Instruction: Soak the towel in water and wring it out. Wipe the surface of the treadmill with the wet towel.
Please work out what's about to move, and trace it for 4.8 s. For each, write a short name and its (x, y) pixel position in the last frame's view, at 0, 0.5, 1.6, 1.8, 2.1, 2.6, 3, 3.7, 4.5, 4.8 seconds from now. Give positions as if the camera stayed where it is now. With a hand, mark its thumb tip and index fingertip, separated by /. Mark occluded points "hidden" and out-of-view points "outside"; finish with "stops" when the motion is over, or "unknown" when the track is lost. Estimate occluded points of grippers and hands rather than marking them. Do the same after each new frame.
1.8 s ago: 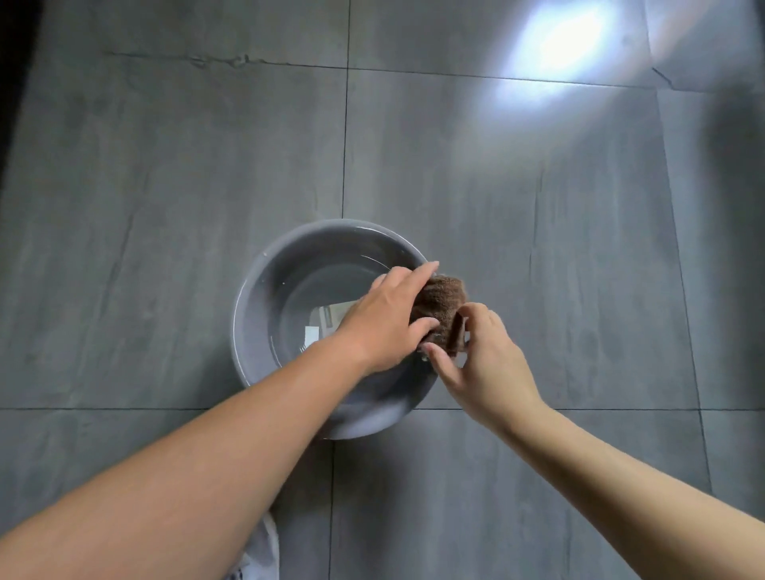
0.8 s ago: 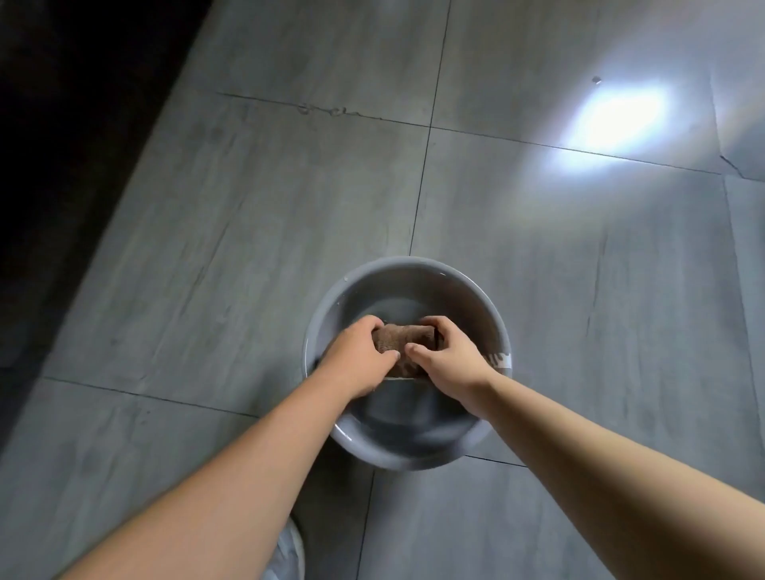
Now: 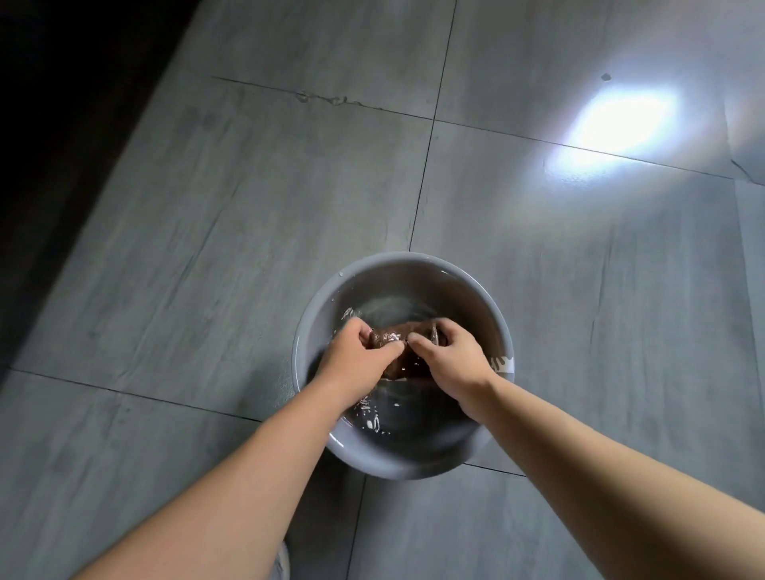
brown towel: (405, 352) (405, 347) (391, 333) (383, 329) (393, 340) (408, 357) (407, 361) (404, 372) hidden hidden
left hand: (409, 342)/(378, 343) (389, 304)/(394, 337) (400, 305)/(403, 332) (390, 298)/(403, 326) (385, 310)/(404, 333) (397, 306)/(403, 345) (383, 317)/(396, 354) (391, 331)/(391, 342) unknown
right hand: (409, 336)/(411, 332) (403, 309)/(399, 335) (406, 297)/(400, 335) (398, 304)/(388, 336) (404, 318)/(407, 348) (406, 310)/(403, 346) (410, 329)/(422, 352) (404, 338)/(401, 355) unknown

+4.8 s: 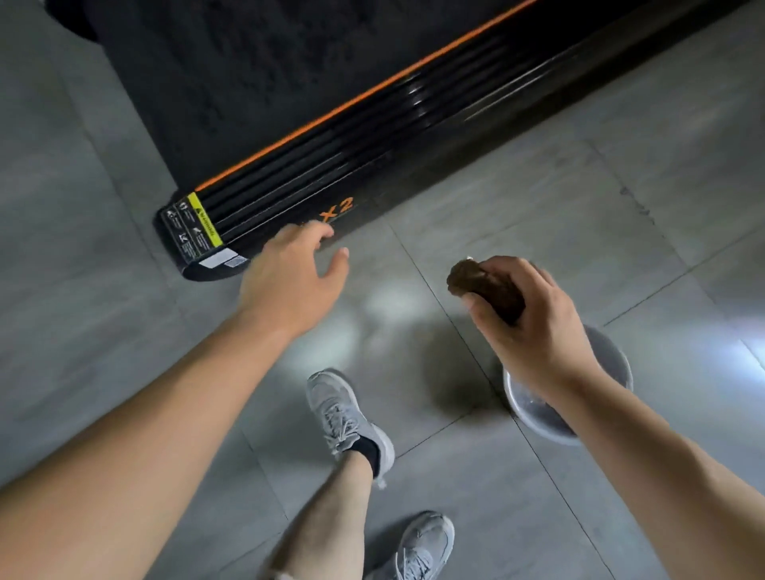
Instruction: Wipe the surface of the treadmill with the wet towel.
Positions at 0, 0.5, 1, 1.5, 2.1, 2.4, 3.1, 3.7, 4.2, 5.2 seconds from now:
brown towel: (488, 289) (262, 134) (193, 64) (117, 24) outside outside (94, 26) (108, 38) (137, 81) (128, 96)
left hand: (342, 247)/(332, 231) (164, 133)/(158, 133) (139, 96)/(133, 102) (127, 64)/(114, 60) (128, 63)/(103, 54) (129, 66)/(109, 59) (126, 67)/(122, 59) (131, 85)/(120, 76) (134, 101)/(134, 98) (153, 134)/(159, 122)
right hand: (472, 298)/(475, 273) (252, 150)/(255, 124) (188, 77)/(184, 57) (121, 37)/(106, 13) (96, 6)/outside outside (100, 29)/(83, 26) (113, 47)/(98, 43) (144, 87)/(125, 84) (134, 97)/(111, 99)

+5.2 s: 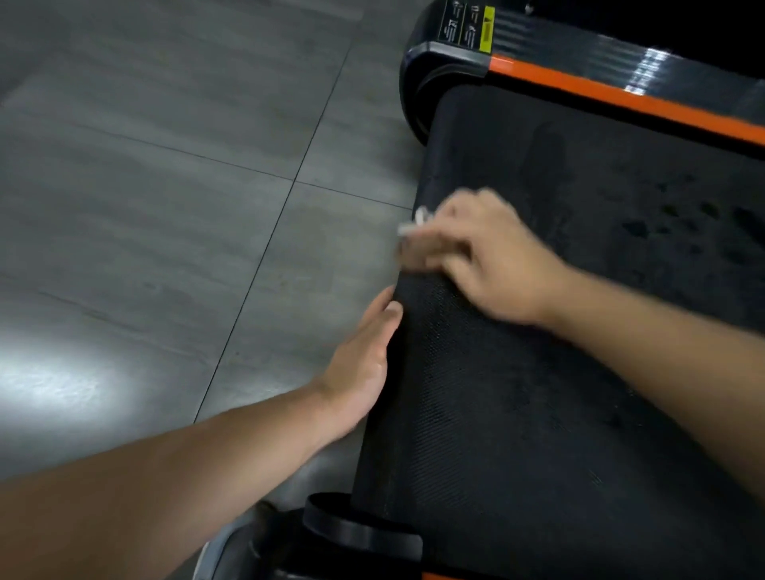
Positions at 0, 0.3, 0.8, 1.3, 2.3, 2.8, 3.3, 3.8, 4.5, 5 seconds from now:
brown towel: (428, 249) (425, 111) (424, 109) (412, 192) (489, 478) (516, 269) (493, 243) (499, 150) (521, 102) (530, 127)
left hand: (398, 308)/(420, 295) (416, 275)/(430, 257) (417, 279)/(426, 258) (389, 283)/(424, 290) (420, 314)/(419, 309) (452, 264)/(439, 239) (446, 203)/(434, 171) (476, 208)/(446, 161) (482, 214)/(459, 160) (477, 209)/(458, 160)
right hand: (435, 256)/(399, 230) (427, 109)/(415, 95) (426, 109)/(408, 104) (412, 193)/(389, 184) (493, 494)/(458, 460) (504, 284)/(508, 246) (483, 252)/(472, 216) (493, 165)/(482, 137) (509, 116)/(507, 96) (520, 135)/(521, 113)

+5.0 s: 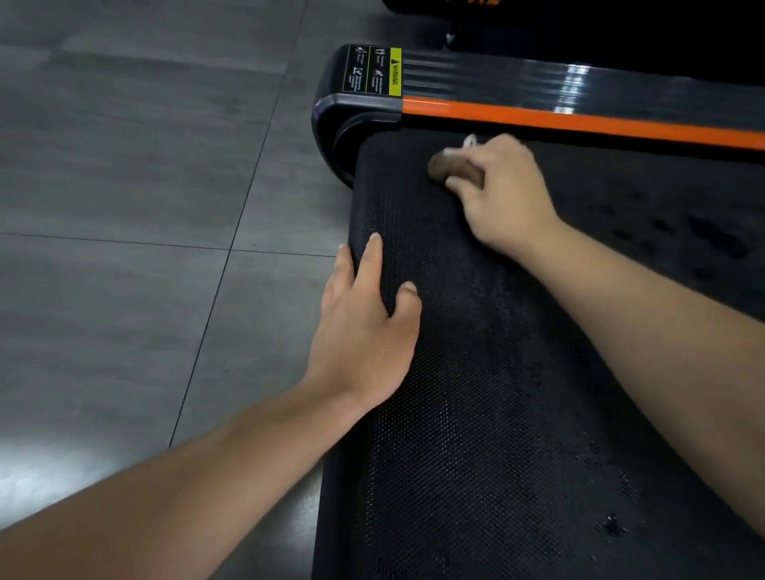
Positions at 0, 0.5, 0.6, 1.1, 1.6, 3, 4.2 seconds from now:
brown towel: (454, 169) (436, 274) (466, 208) (460, 249) (451, 406) outside (553, 477)
left hand: (407, 277)/(378, 222) (373, 275)/(371, 229) (376, 279)/(367, 236) (384, 352)/(369, 287) (366, 353)/(360, 295) (369, 455)/(338, 377) (458, 374)/(439, 306)
right hand: (446, 179)/(442, 155) (431, 295)/(408, 273) (458, 222)/(436, 202) (453, 260)/(433, 235) (443, 423)/(412, 403) outside (538, 504)/(512, 462)

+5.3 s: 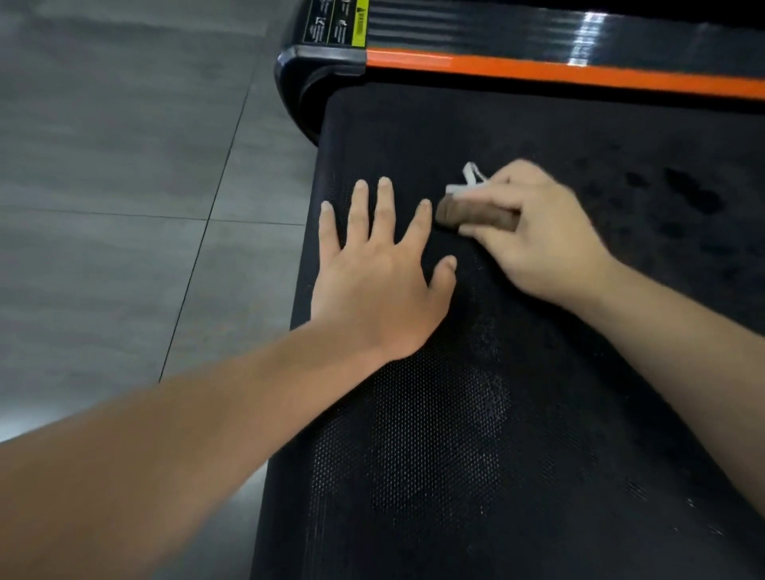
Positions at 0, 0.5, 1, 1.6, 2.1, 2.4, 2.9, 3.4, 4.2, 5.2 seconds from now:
brown towel: (472, 212) (468, 108) (496, 105) (544, 103) (499, 194) (522, 182) (516, 258) (553, 242) (504, 421) (640, 497)
left hand: (447, 253)/(423, 190) (450, 253)/(426, 188) (452, 253)/(426, 190) (452, 254)/(426, 191) (452, 253)/(426, 192) (451, 254)/(424, 193) (435, 252)/(424, 192) (435, 251)/(423, 194) (435, 251)/(420, 195) (495, 285)/(470, 230)
right hand: (459, 231)/(442, 203) (454, 123)/(451, 108) (484, 115)/(487, 104) (535, 106)/(539, 94) (487, 207)/(475, 180) (511, 194)/(501, 169) (505, 273)/(486, 256) (543, 247)/(529, 225) (501, 425)/(480, 394) (613, 505)/(603, 476)

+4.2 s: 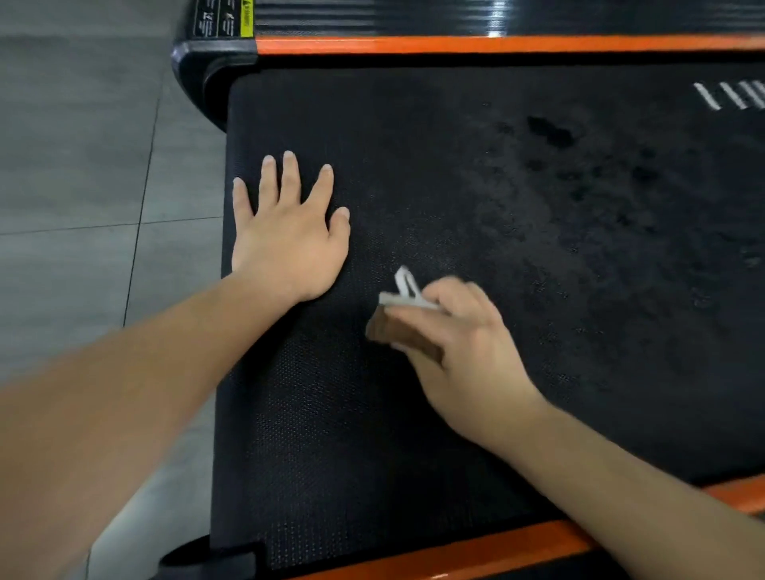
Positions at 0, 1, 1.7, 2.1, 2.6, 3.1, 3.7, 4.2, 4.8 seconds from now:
brown towel: (402, 329) (504, 362) (483, 248) (461, 230) (490, 118) (430, 114) (459, 69) (516, 71) (537, 111)
left hand: (338, 207)/(320, 163) (390, 227)/(367, 187) (407, 236)/(386, 190) (406, 209)/(391, 171) (424, 208)/(398, 163) stops
right hand: (399, 332)/(381, 312) (489, 374)/(475, 351) (477, 260)/(466, 235) (452, 246)/(439, 222) (474, 127)/(472, 116) (423, 125)/(422, 115) (451, 74)/(455, 70) (505, 81)/(508, 80) (527, 123)/(527, 108)

